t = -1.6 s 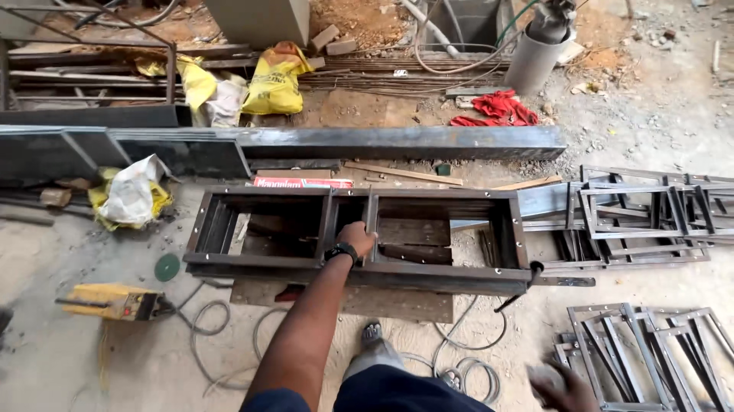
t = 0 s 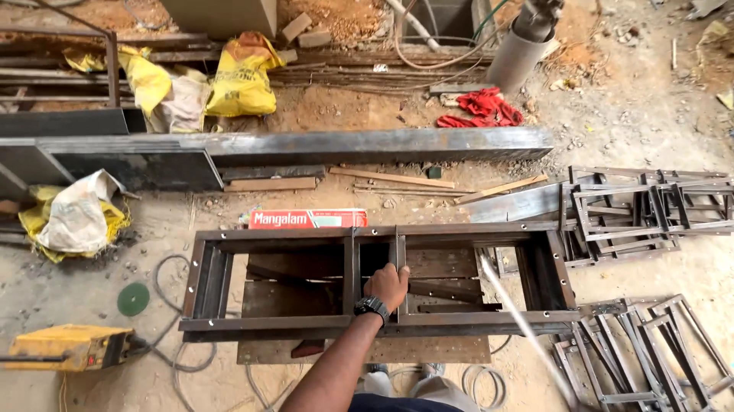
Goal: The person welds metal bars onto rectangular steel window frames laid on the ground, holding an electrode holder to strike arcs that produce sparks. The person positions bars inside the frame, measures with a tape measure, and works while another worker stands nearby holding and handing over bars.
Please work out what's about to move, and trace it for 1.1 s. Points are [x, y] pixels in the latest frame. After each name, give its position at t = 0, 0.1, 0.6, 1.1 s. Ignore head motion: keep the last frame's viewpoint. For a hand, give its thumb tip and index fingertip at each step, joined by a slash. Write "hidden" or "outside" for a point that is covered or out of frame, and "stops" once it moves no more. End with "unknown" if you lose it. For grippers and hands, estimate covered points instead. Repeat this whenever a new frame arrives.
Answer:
steel tape measure: [534, 341] [522, 306] [461, 242] [449, 237]
right hand: [575, 410]/[577, 392] [571, 369]/[572, 356] [498, 251]/[501, 245] [484, 243]/[486, 238]

